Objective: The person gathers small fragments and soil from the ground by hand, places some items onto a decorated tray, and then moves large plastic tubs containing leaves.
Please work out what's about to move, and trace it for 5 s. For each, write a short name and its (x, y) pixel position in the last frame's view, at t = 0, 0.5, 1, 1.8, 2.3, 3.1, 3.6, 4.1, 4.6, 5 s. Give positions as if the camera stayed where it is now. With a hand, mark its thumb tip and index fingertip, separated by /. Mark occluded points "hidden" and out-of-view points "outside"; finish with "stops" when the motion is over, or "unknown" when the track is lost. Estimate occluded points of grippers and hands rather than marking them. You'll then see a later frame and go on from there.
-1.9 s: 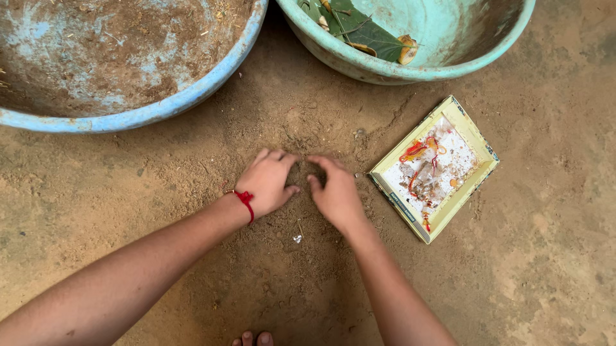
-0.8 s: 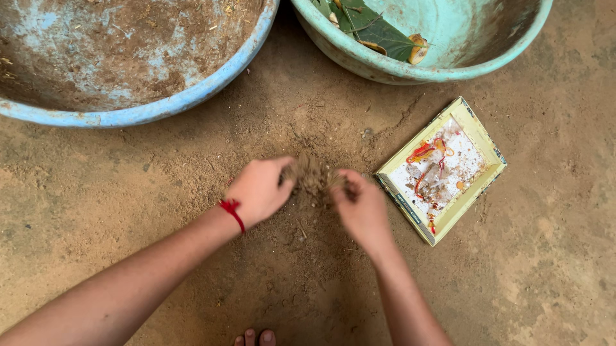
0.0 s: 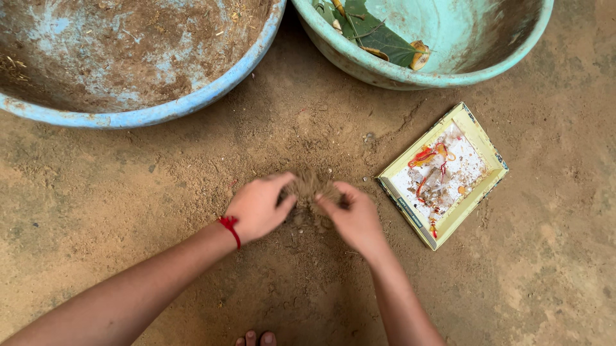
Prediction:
bunch of small dry debris: hidden hidden hidden hidden hidden (308, 193) (325, 175) (318, 179) (312, 183) (307, 186)
left hand: (290, 196)/(294, 187) (286, 189)/(302, 164) (295, 179)/(302, 179) (282, 176)/(293, 163) (289, 200)/(296, 177) (297, 190)/(304, 179) (280, 189)/(293, 184) (283, 219)/(289, 184) (287, 189)/(295, 177) (278, 209)/(280, 180)
right hand: (319, 202)/(317, 203) (337, 190)/(330, 167) (338, 181)/(331, 164) (329, 183)/(321, 166) (300, 206)/(297, 177) (310, 197)/(305, 183) (322, 185)/(321, 171) (316, 215)/(302, 175) (287, 217)/(295, 180) (304, 196)/(300, 184)

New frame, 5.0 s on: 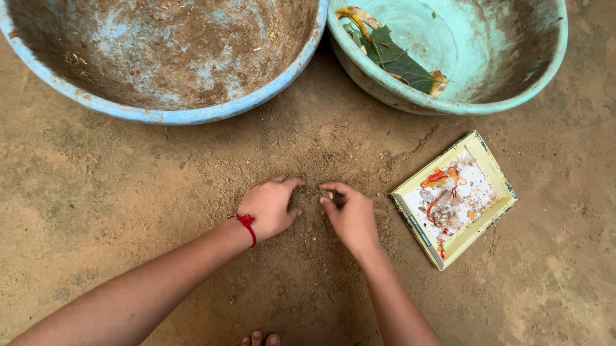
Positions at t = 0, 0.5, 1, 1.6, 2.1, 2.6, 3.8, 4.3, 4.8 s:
bunch of small dry debris: (325, 193) (335, 189) (343, 187) (348, 183) (355, 173) (450, 180) hidden hidden hidden
small pale twig: hidden hidden (316, 192) (335, 170) (357, 169) hidden hidden hidden hidden
left hand: (296, 212)/(300, 185) (294, 187)/(297, 186) (311, 182)/(322, 175) (323, 176)/(327, 177) (341, 148)/(357, 155) (358, 175)/(360, 176) (360, 157)/(359, 147) (296, 187)/(293, 154) (295, 191)/(299, 167)
right hand: (322, 202)/(319, 190) (334, 195)/(331, 179) (349, 185)/(348, 174) (353, 188)/(352, 173) (367, 176)/(363, 166) (476, 188)/(473, 178) (417, 195)/(420, 180) (348, 181)/(367, 156) (338, 192)/(330, 178)

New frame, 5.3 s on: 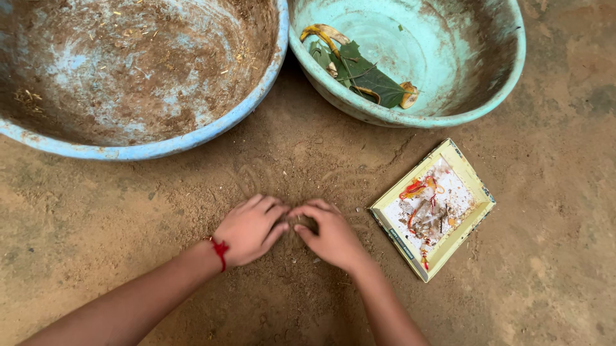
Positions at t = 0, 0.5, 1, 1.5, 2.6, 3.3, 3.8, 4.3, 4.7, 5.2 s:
handful of brown soil: hidden (292, 232) (293, 224) (289, 214) (287, 227) (262, 200) (198, 134) (190, 82) hidden hidden
left hand: (286, 230)/(284, 205) (277, 253)/(274, 210) (283, 229)/(288, 218) (266, 197)/(283, 195) (260, 206)/(283, 186) (202, 182)/(243, 158) (113, 119)/(156, 72) (127, 63)/(147, 51) (132, 55)/(164, 66) (133, 3)/(149, 13)
right hand: (296, 233)/(289, 219) (297, 257)/(300, 211) (300, 235)/(293, 218) (314, 203)/(300, 199) (300, 214)/(303, 192) (312, 177)/(292, 158) (256, 99)/(228, 77) (201, 53)/(197, 49) (209, 47)/(218, 54) (159, 5)/(181, 12)

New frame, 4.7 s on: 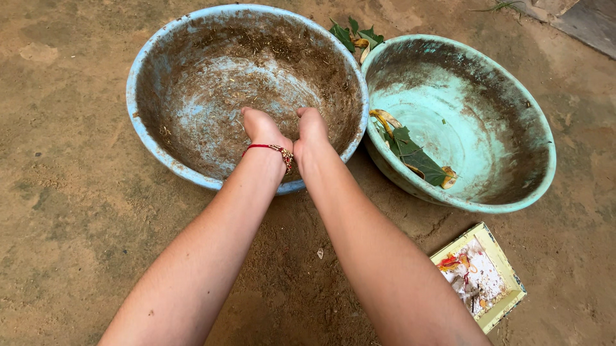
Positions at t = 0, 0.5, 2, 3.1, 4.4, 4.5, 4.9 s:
left hand: (247, 109)/(259, 119) (268, 78)/(267, 84) (231, 108)/(265, 115) (285, 140)/(297, 113) (205, 98)/(242, 111) (212, 82)/(242, 89) (329, 153)/(328, 133)
right hand: (298, 110)/(299, 116) (287, 82)/(291, 87) (280, 139)/(292, 125) (302, 125)/(275, 122) (237, 142)/(227, 109) (244, 153)/(250, 124) (311, 163)/(317, 139)

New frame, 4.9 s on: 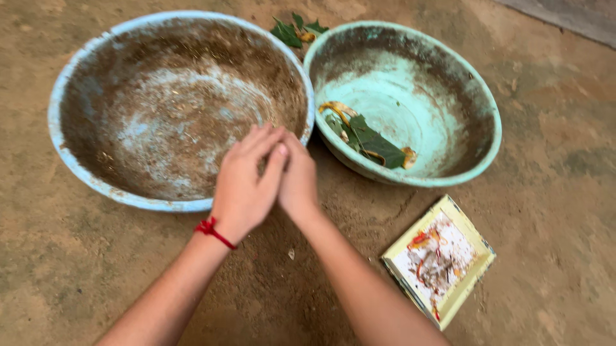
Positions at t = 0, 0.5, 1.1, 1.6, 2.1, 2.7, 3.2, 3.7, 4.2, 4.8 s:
handful of brown soil with white bits: hidden hidden hidden hidden hidden hidden (314, 227) (319, 226) (304, 202) (251, 155)
left hand: (279, 147)/(277, 125) (310, 225)/(318, 220) (317, 236)/(320, 224) (312, 210)/(305, 191) (313, 210)/(305, 191) (316, 222)/(309, 202) (309, 219)/(308, 201) (284, 203)/(307, 188) (254, 183)/(283, 161) (191, 146)/(212, 124)
right hand: (268, 158)/(272, 131) (341, 225)/(335, 214) (341, 242)/(341, 230) (339, 217)/(343, 204) (328, 208)/(337, 193) (323, 217)/(326, 202) (324, 216)/(319, 202) (342, 212)/(329, 196) (334, 188)/(316, 168) (276, 134)/(257, 122)

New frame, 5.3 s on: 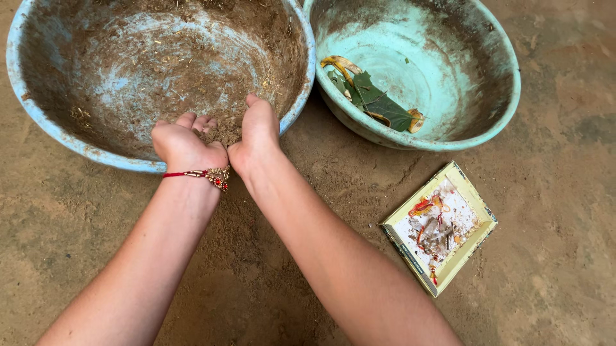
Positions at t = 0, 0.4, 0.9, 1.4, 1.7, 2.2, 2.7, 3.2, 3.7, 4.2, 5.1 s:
left hand: (169, 121)/(164, 123) (160, 111)/(178, 114) (117, 95)/(157, 110) (240, 121)/(273, 82) (223, 92)/(234, 95) (234, 134)/(256, 93) (96, 89)/(170, 64) (95, 110)/(167, 84) (103, 15)/(125, 18) (231, 92)/(233, 62) (120, 49)/(166, 44)
right hand: (249, 97)/(233, 94) (255, 86)/(238, 75) (252, 81)/(247, 79) (283, 77)/(248, 86) (298, 82)/(239, 98) (299, 85)/(250, 98) (117, 147)/(88, 110) (172, 105)/(181, 63) (181, 92)/(197, 81) (269, 51)/(231, 75) (223, 126)/(189, 81)

